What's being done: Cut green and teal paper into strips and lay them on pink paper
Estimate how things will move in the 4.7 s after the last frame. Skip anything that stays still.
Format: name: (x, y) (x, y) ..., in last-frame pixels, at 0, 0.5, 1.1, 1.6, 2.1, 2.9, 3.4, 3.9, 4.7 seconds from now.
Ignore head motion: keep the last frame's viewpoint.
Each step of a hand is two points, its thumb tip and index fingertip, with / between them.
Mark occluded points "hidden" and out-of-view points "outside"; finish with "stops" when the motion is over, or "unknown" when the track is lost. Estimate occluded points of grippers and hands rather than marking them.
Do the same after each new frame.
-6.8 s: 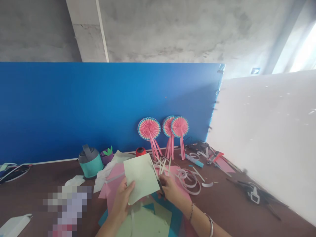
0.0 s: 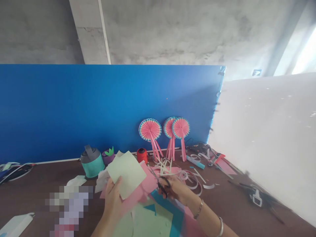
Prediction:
light green paper sheet: (126, 174) (128, 174) (129, 175) (129, 175) (129, 175) (129, 175) (132, 176) (132, 180) (128, 173)
black-handled scissors: (160, 182) (153, 187) (154, 188) (154, 188) (154, 187) (155, 187) (155, 187) (156, 185) (159, 180)
left hand: (122, 175)/(119, 171) (123, 175)/(121, 169) (125, 175)/(123, 170) (126, 175)/(123, 169) (126, 175)/(124, 169) (126, 176)/(123, 170) (130, 179)/(127, 174) (131, 178)/(128, 173) (124, 175)/(120, 168)
right hand: (156, 181)/(160, 185) (149, 197)/(150, 192) (149, 197)/(150, 192) (149, 196)/(151, 192) (152, 195)/(151, 191) (153, 195)/(149, 191) (153, 194)/(150, 191) (152, 192)/(152, 189) (155, 183)/(154, 182)

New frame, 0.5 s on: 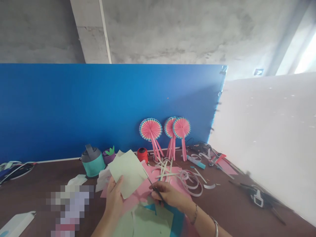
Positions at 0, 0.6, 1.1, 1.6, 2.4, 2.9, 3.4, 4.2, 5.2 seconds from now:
light green paper sheet: (128, 173) (129, 174) (130, 174) (130, 174) (129, 174) (132, 176) (133, 179) (129, 173) (132, 173)
black-handled scissors: (154, 187) (154, 187) (154, 188) (155, 187) (155, 187) (156, 186) (157, 185) (160, 180) (157, 182)
left hand: (124, 174)/(122, 169) (125, 175)/(123, 169) (126, 174)/(124, 169) (127, 174)/(124, 169) (126, 175)/(123, 170) (130, 178)/(128, 173) (132, 177)/(129, 172) (125, 174)/(121, 168) (130, 176)/(127, 168)
right hand: (149, 196)/(150, 191) (150, 197)/(151, 191) (150, 195)/(151, 191) (153, 195)/(151, 191) (154, 195)/(150, 191) (154, 194)/(150, 190) (152, 192)/(152, 189) (155, 183)/(154, 182) (155, 187)/(153, 187)

